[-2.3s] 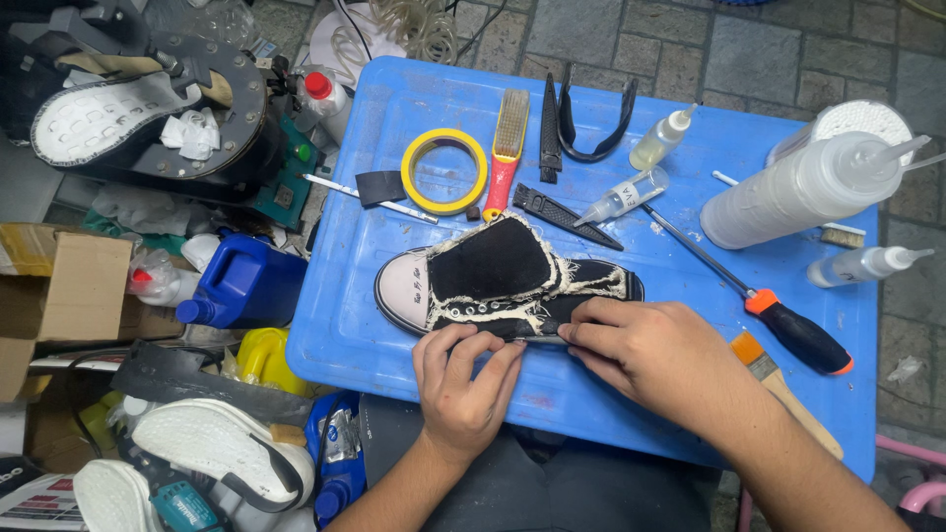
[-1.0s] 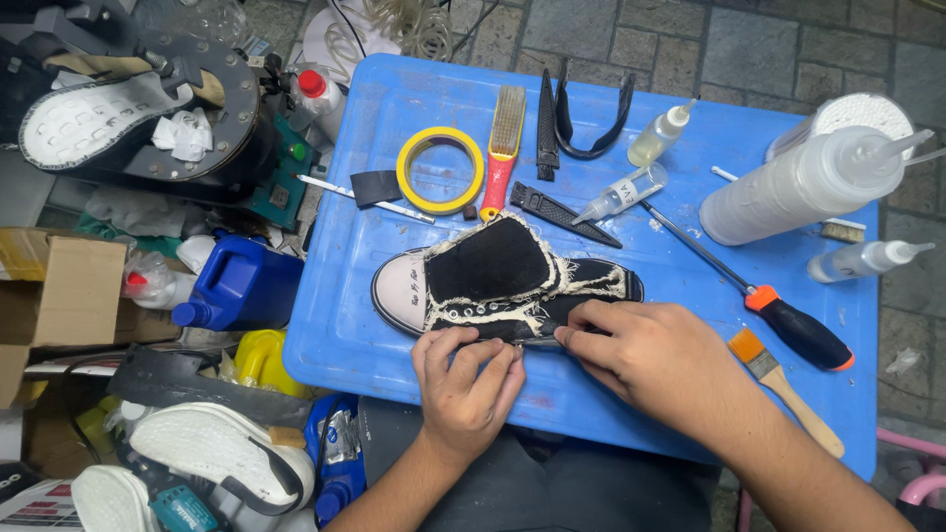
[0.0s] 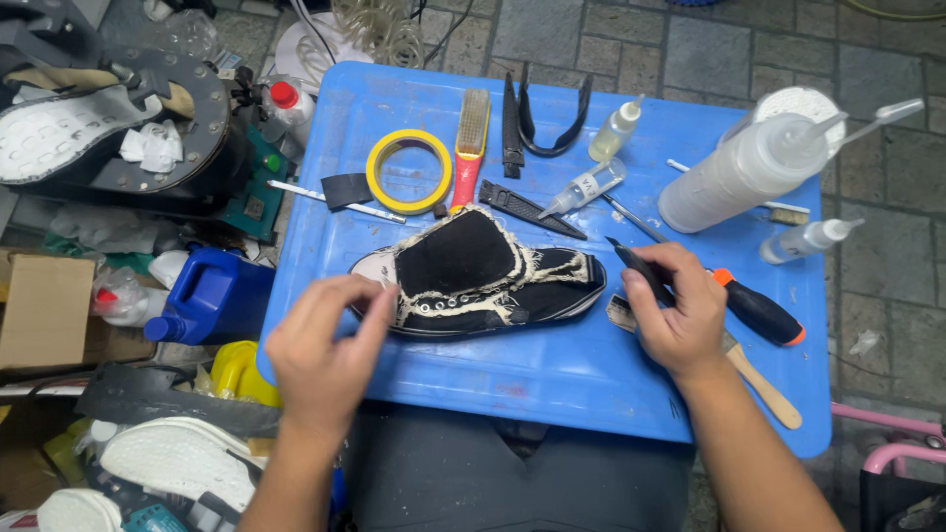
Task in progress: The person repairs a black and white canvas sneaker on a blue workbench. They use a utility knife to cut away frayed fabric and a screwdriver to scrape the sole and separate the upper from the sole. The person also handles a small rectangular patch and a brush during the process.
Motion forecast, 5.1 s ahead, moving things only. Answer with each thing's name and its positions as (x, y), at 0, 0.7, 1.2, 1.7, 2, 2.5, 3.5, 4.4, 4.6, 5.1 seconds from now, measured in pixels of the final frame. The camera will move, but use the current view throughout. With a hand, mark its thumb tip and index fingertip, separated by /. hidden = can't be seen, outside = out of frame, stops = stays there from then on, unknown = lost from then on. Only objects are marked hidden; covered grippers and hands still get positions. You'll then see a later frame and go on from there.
black and white canvas sneaker: (476, 281) (463, 287) (458, 292) (464, 290) (464, 293) (466, 291) (469, 304) (478, 298) stops
slim grey utility knife: (639, 272) (635, 264) (608, 270) (611, 272) (613, 275) (620, 289) hidden (638, 278) (636, 296) (670, 299)
left hand: (387, 291)/(372, 288) (488, 334)/(480, 309) (481, 261)/(467, 265) (476, 322)/(478, 264) (458, 343)/(467, 272) (460, 338)/(461, 264) (500, 295)/(485, 261) (501, 272)/(491, 257) (502, 268)/(489, 257) (507, 296)/(494, 247)
right hand: (628, 273)/(637, 258) (625, 261)/(635, 249) (598, 278)/(616, 252) (598, 277)/(612, 256) (604, 280)/(616, 246) (504, 330)/(501, 275) (527, 286)/(520, 253) (634, 274)/(647, 231) (653, 281)/(641, 249) (628, 291)/(617, 262)

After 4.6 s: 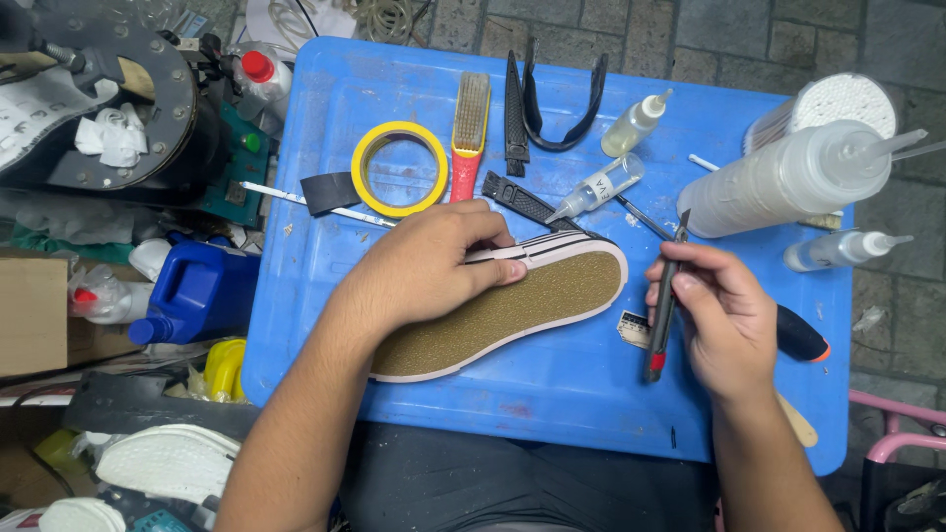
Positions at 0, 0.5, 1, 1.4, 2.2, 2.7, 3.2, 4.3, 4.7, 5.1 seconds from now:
black and white canvas sneaker: (495, 303) (499, 300) (515, 279) (485, 311) (468, 277) (477, 277) stops
slim grey utility knife: (665, 300) (713, 319) (735, 342) (729, 349) (657, 299) (624, 311) (620, 313) (617, 323) (621, 329) (625, 333)
left hand: (520, 272)/(503, 255) (525, 305)/(510, 244) (530, 280)/(493, 185) (514, 300)/(504, 214) (515, 289)/(499, 214) (478, 331)/(511, 230) (480, 333)/(514, 227) (476, 333)/(517, 230) stops
right hand: (682, 279)/(671, 243) (659, 299)/(648, 264) (713, 322)/(679, 273) (693, 320)/(639, 291) (589, 301)/(582, 281) (552, 323)/(562, 293) (546, 323)/(556, 306) (545, 330)/(563, 324) (548, 330)/(569, 326) (552, 333)/(578, 329)

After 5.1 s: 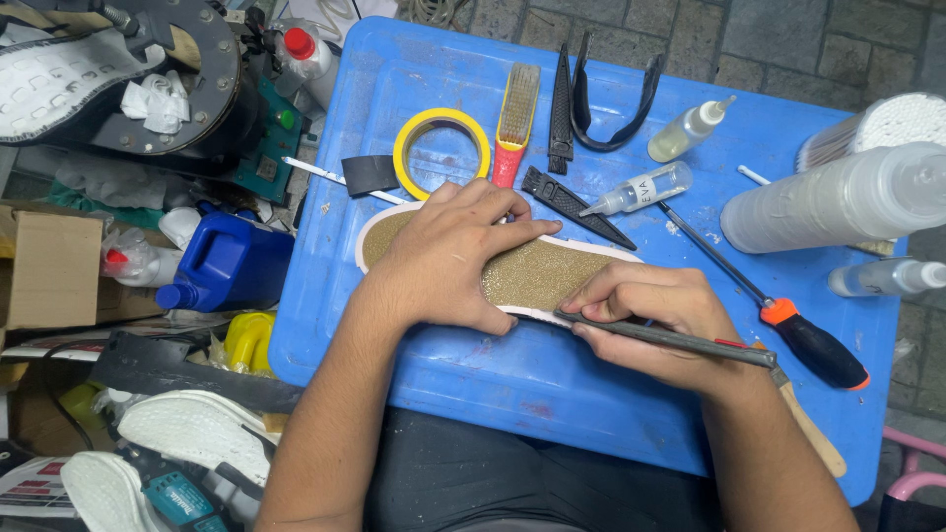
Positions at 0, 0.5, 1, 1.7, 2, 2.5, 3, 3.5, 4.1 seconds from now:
slim grey utility knife: (665, 337) (666, 342) (684, 330) (680, 340) (674, 338) (667, 325) (670, 326) (725, 366) (657, 322)
left hand: (500, 324)/(555, 228) (501, 325)/(553, 228) (501, 325)/(552, 225) (501, 325)/(554, 226) (503, 325)/(553, 226) (506, 325)/(557, 225) (507, 325)/(558, 224) (531, 299)/(534, 208) (557, 287)/(516, 250)
right hand: (584, 331)/(612, 329) (586, 336)/(612, 333) (598, 328)/(618, 320) (595, 332)/(618, 326) (591, 331)/(611, 324) (583, 327)/(598, 315) (585, 328)/(598, 315) (643, 323)/(676, 304) (601, 285)/(617, 259)

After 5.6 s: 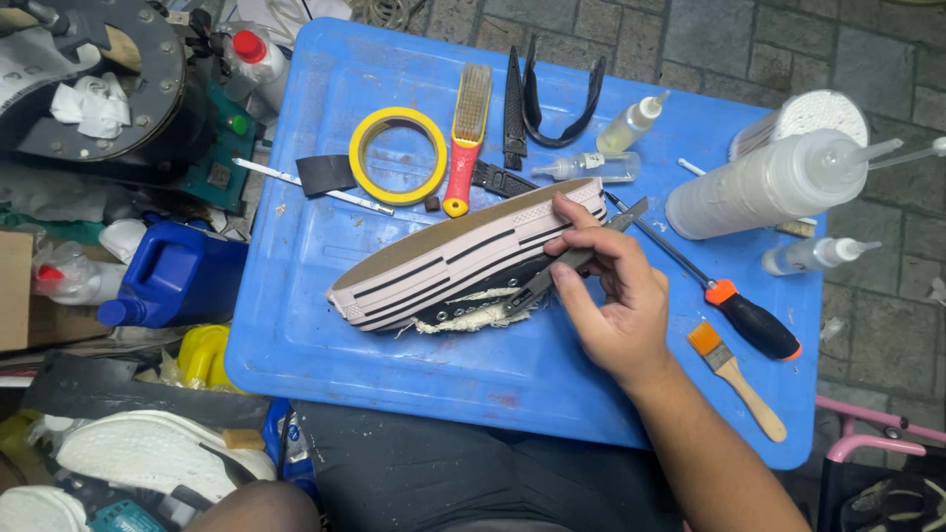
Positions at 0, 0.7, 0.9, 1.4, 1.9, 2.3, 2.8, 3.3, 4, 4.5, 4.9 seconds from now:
slim grey utility knife: (579, 254) (574, 261) (555, 282) (554, 284) (553, 285) (541, 273) (537, 262) (541, 269) (540, 281) (537, 291) (536, 299)
left hand: (571, 513)/(589, 397) (509, 309)/(489, 225) (517, 310)/(497, 214) (518, 309)/(496, 215) (516, 310)/(484, 215) (514, 324)/(482, 212) (514, 319)/(485, 211) (516, 317)/(486, 217) (515, 316)/(486, 210) (512, 314)/(481, 241) (510, 312)/(479, 241)
right hand: (565, 275)/(573, 237) (564, 276)/(581, 239) (545, 292)/(554, 253) (542, 297)/(547, 254) (542, 298)/(547, 255) (536, 294)/(553, 293) (531, 281)/(555, 293) (533, 292)/(557, 302) (536, 306)/(554, 317) (529, 312)/(547, 322) (527, 318)/(540, 316)

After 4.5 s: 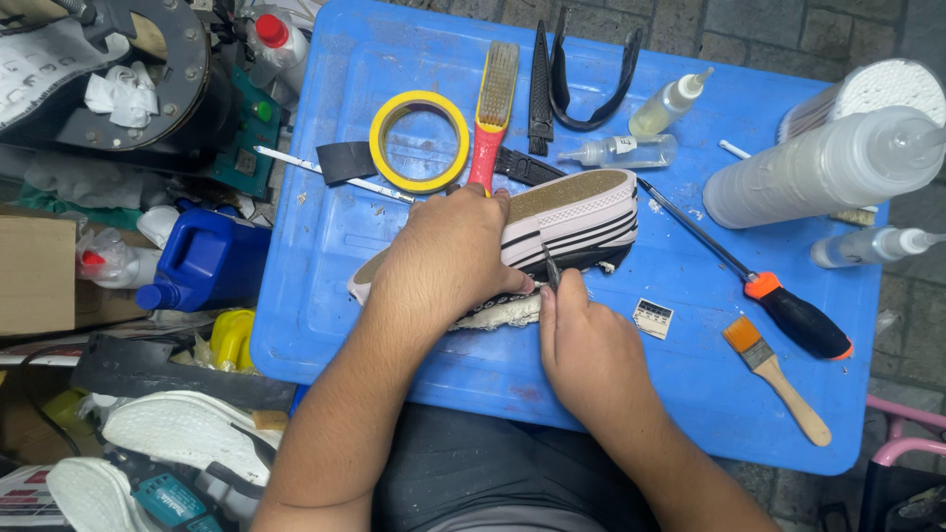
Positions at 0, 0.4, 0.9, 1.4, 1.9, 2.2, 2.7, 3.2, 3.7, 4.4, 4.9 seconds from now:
slim grey utility knife: (553, 272) (551, 281) (551, 285) (560, 255) (550, 250) (547, 253) (553, 262) (554, 271) (555, 285) (568, 305) (557, 254)
left hand: (525, 296)/(495, 221) (523, 294)/(492, 221) (524, 296)/(496, 211) (524, 302)/(500, 190) (523, 297)/(497, 194) stops
right hand: (544, 294)/(563, 304) (542, 300)/(555, 298) (543, 305)/(549, 297) (557, 275)/(569, 282) (546, 270)/(564, 281) (542, 275)/(565, 287) (542, 286)/(560, 281) (545, 296)/(562, 299) (545, 304)/(561, 298) (560, 318)/(565, 319) (551, 273)/(565, 274)

